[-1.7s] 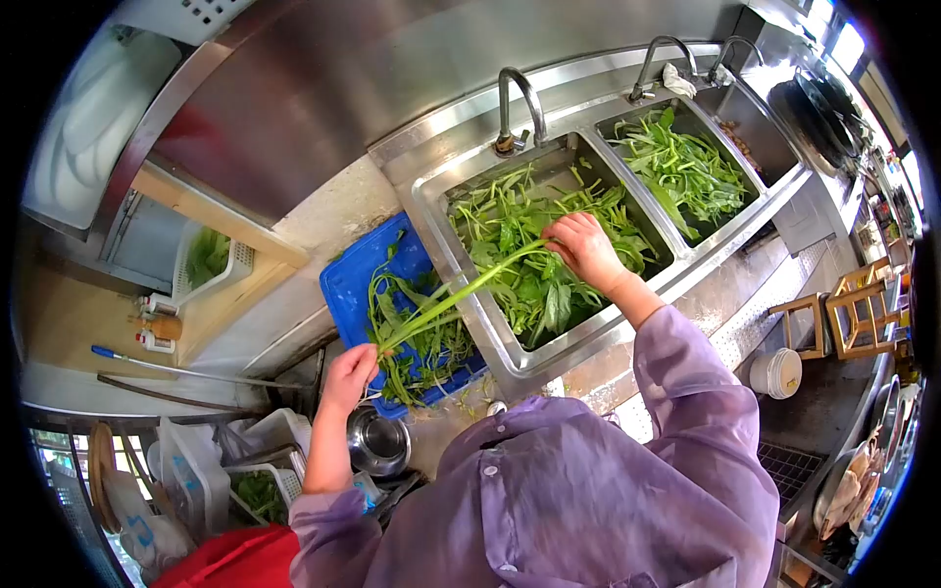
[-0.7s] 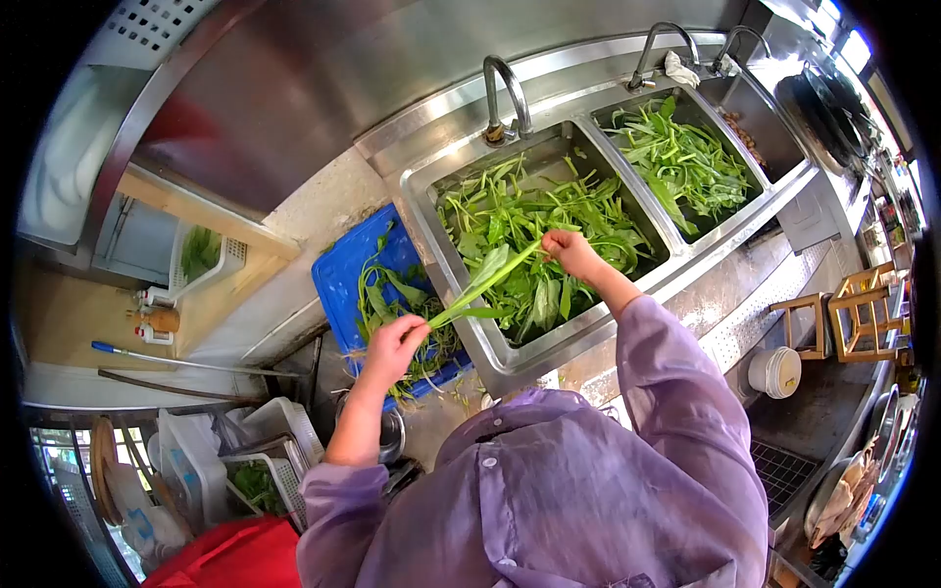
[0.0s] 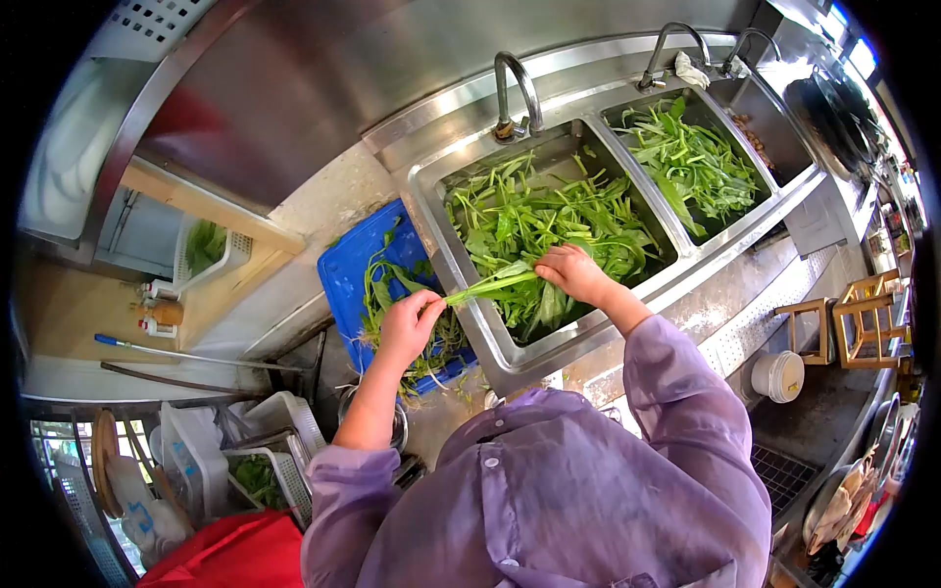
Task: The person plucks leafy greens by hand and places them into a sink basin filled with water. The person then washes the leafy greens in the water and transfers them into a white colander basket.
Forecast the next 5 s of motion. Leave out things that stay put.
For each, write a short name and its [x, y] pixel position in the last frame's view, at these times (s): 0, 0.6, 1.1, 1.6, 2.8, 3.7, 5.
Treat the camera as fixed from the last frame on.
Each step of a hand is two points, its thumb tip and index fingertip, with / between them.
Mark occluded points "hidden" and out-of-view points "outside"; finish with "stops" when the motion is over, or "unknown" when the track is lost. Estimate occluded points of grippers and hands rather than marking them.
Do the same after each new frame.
long water spinach stalk: [485, 288] [499, 275] [485, 286] [461, 304] [460, 310] hidden [316, 386]
curved leafy water spinach stalk: [376, 287] [376, 287] [376, 287] [376, 287] [376, 287] [372, 306] [360, 341]
left hand: [442, 306]/[438, 303] [466, 300]/[458, 302] [457, 299]/[460, 317] [454, 306]/[454, 328] [455, 300]/[461, 321] [402, 386]/[392, 392] [328, 388]/[339, 388]
right hand: [542, 270]/[542, 265] [586, 219]/[588, 208] [537, 265]/[539, 261] [580, 216]/[581, 205] [491, 295]/[485, 286] [514, 316]/[507, 300] [366, 287]/[364, 289]

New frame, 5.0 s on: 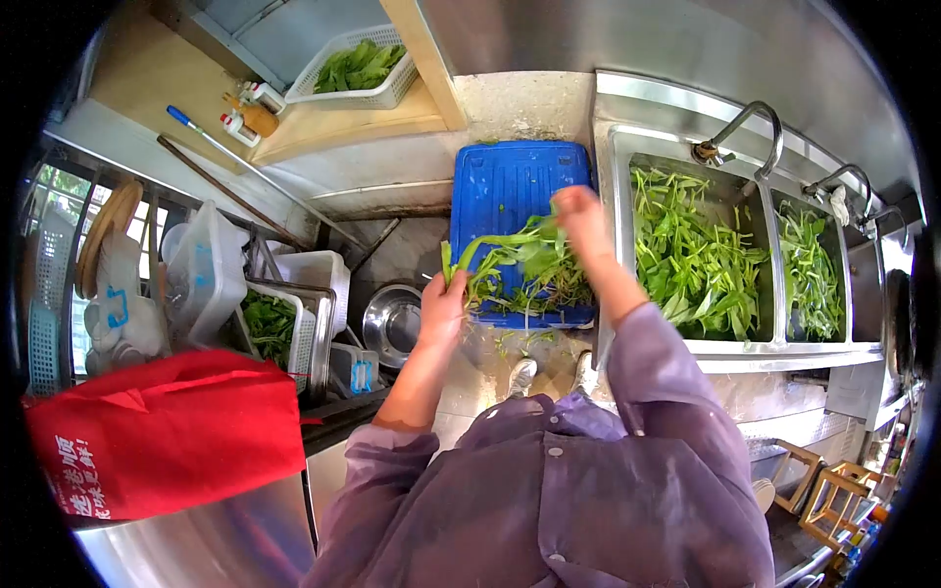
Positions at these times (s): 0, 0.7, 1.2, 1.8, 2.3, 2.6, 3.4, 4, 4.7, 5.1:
long water spinach stalk: [445, 262] [436, 252] [458, 255] [462, 255] [429, 259] [400, 246] [494, 218] hidden hidden hidden
curved leafy water spinach stalk: [507, 244] [518, 207] [525, 221] [532, 230] [516, 225] [516, 218] [597, 221] [613, 266] [595, 295] [597, 294]
left hand: [461, 271]/[468, 278] [457, 270]/[458, 272] [476, 273]/[478, 278] [480, 279]/[479, 277] [440, 274]/[456, 273] [407, 270]/[427, 267] [488, 240]/[513, 246] [511, 264]/[524, 276] [516, 272]/[521, 279] [514, 277]/[519, 284]
right hand: [561, 198]/[556, 199] [493, 288]/[489, 274] [501, 296]/[496, 283] [499, 277]/[496, 268] [643, 234]/[634, 230] [705, 240]/[705, 230] [684, 248]/[684, 228] [681, 280]/[677, 274] [648, 326]/[646, 324] [654, 323]/[656, 322]

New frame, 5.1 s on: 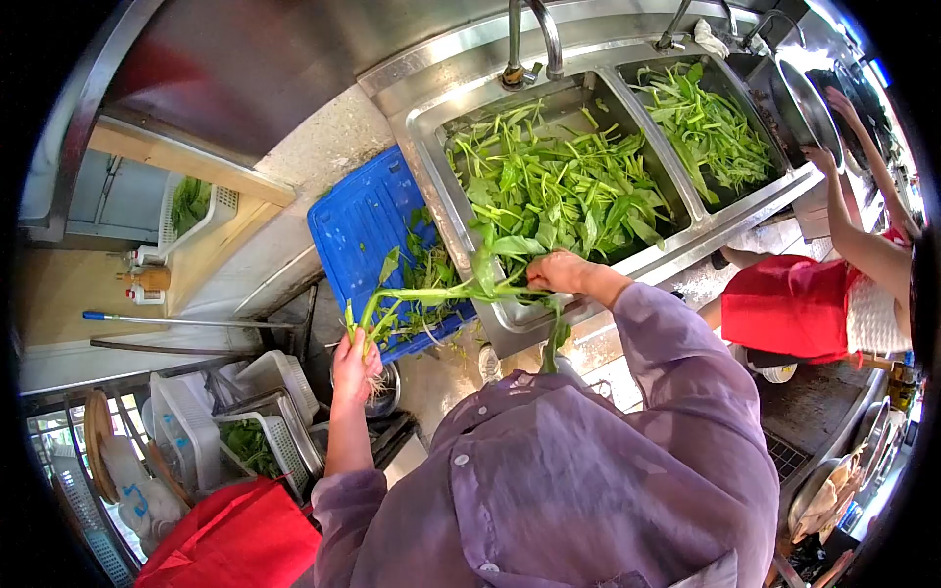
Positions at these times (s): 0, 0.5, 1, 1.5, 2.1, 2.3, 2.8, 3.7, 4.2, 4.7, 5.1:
curved leafy water spinach stalk: [456, 293] [477, 270] [449, 278] [467, 278] [465, 297] [467, 306] [464, 296] [478, 292] [498, 271] [479, 272] [492, 276]
left hand: [359, 331]/[370, 332] [366, 329]/[373, 333] [376, 334]/[386, 337] [420, 334]/[425, 337] [412, 336]/[419, 341] [414, 337]/[421, 342] [409, 325]/[412, 333] [431, 330]/[449, 339] [454, 306]/[455, 321] [449, 301]/[455, 308] [464, 300]/[467, 311]
right hand: [533, 285]/[537, 282] [562, 251]/[558, 248] [513, 249]/[508, 242] [534, 208]/[530, 214] [531, 260]/[526, 259] [527, 287]/[536, 283] [536, 288]/[539, 286] [538, 244]/[529, 232] [579, 186]/[572, 191] [544, 258]/[542, 246] [555, 198]/[555, 193]

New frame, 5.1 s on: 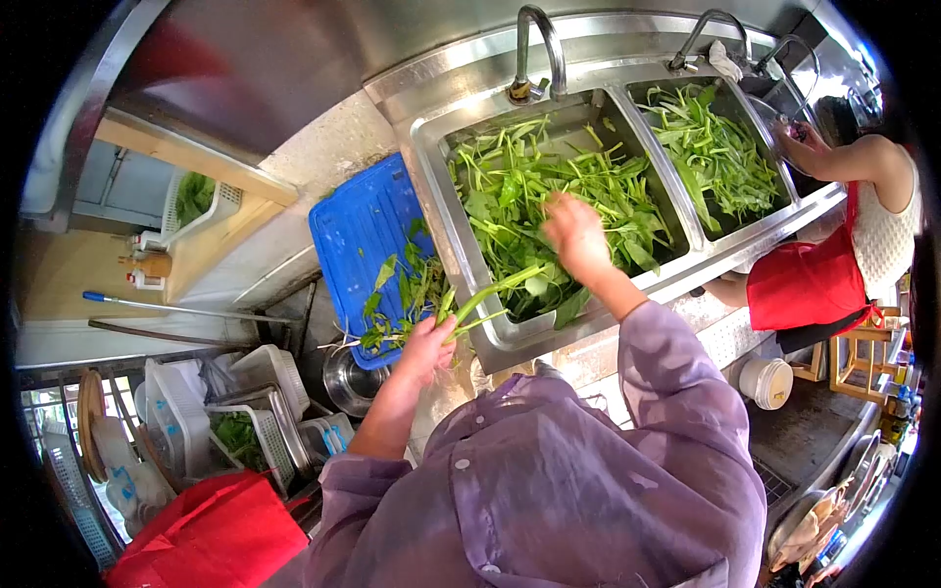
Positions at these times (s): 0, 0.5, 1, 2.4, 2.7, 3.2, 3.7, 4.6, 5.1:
curved leafy water spinach stalk: [482, 294] [479, 296] [443, 309] hidden hidden hidden hidden hidden hidden
pile of leaf and root trimmings: [415, 291] [415, 291] [415, 291] [415, 291] [415, 291] [408, 297] [382, 296] [374, 283] [352, 289]
left hand: [452, 317]/[455, 327] [463, 309]/[460, 323] [437, 312]/[441, 324] [521, 464]/[524, 453] [436, 428]/[426, 415] [367, 342]/[342, 327] [364, 303]/[351, 287] [385, 309]/[383, 298] [391, 296]/[400, 308]
right hand: [550, 221]/[550, 215] [518, 234]/[522, 229] [562, 198]/[578, 188] [666, 560]/[657, 558] [550, 440]/[554, 432] [423, 300]/[437, 279] [375, 278]/[384, 256] [443, 294]/[447, 291] [425, 269]/[425, 269]

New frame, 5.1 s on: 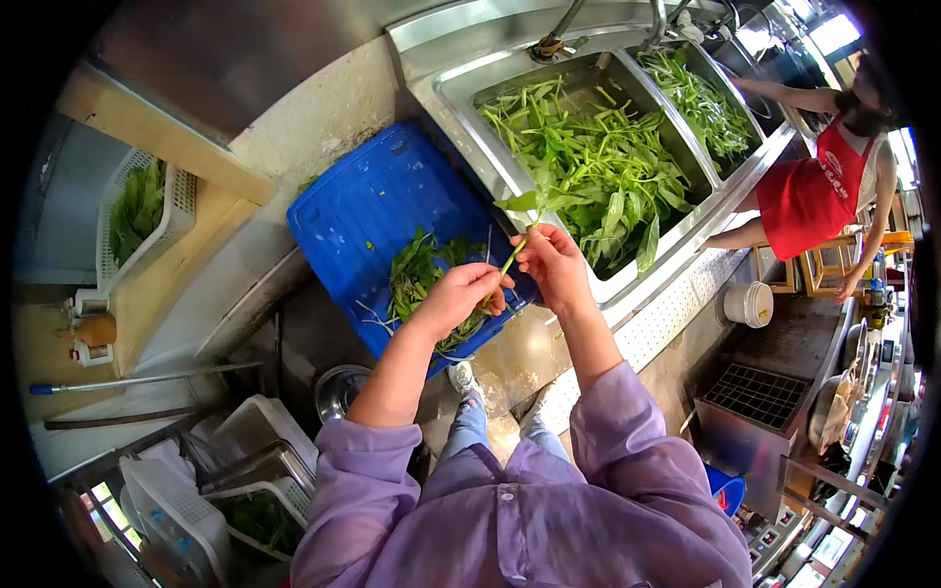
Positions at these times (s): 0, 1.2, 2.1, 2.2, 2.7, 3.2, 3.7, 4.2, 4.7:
pile of leaf and root trimmings: [429, 276] [441, 305] [436, 300] [495, 300] [761, 483] [712, 506] stops
left hand: [497, 272]/[508, 286] [438, 330]/[411, 287] [465, 346]/[465, 324] [561, 377]/[556, 349] [786, 533]/[790, 530] [735, 508]/[739, 499] [602, 431]/[599, 425] [419, 400]/[421, 397] [416, 402]/[421, 401]
right hand: [535, 230]/[529, 231] [462, 311]/[470, 273] [480, 345]/[475, 323] [565, 374]/[561, 348] [780, 535]/[782, 531] [726, 533]/[724, 532] [649, 439]/[646, 431] [402, 273]/[395, 248] [412, 336]/[411, 304]

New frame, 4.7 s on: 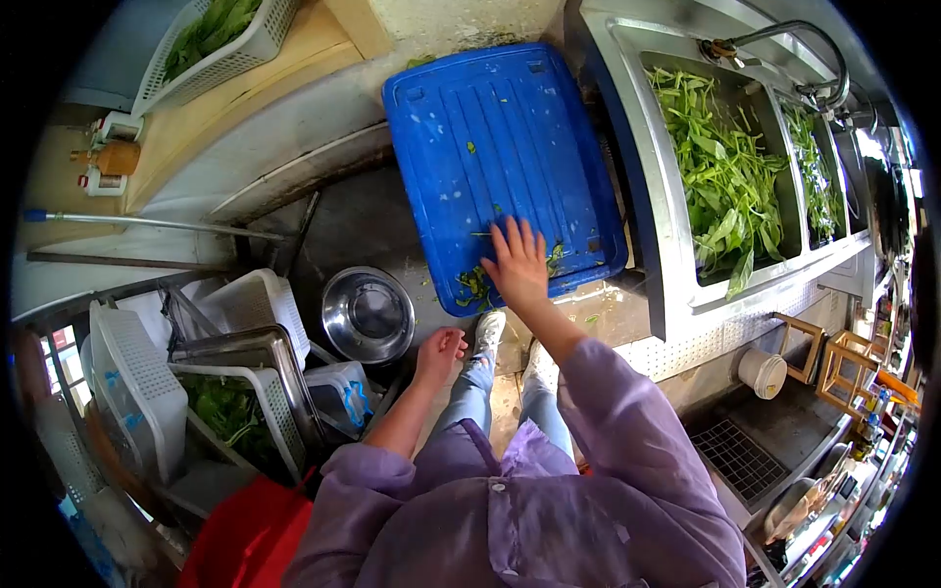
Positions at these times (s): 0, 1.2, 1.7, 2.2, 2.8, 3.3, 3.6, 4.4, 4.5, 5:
small clump of leaf scraps: [473, 284] [470, 284] [465, 278] [494, 235] [556, 331] [726, 567] hidden hidden hidden hidden
heap of plucked leafy greens: [720, 173] [720, 173] [720, 173] [720, 173] [720, 173] [720, 173] [720, 173] [720, 173] [720, 173] [701, 169]
left hand: [460, 334]/[463, 335] [442, 352]/[449, 358] [446, 354]/[453, 360] [450, 353]/[456, 356] [473, 361]/[475, 365] [614, 389]/[607, 392] [653, 452]/[646, 447] [747, 278]/[738, 270] [736, 246]/[729, 243] [721, 227]/[711, 179]
right hand: [488, 260]/[502, 225] [475, 308]/[473, 303] [469, 287]/[467, 279] [499, 247]/[504, 234] [566, 331]/[563, 328] [733, 568]/[732, 569] [707, 583]/[709, 586] [780, 256]/[785, 256] [767, 248]/[766, 244] [718, 212]/[711, 174]

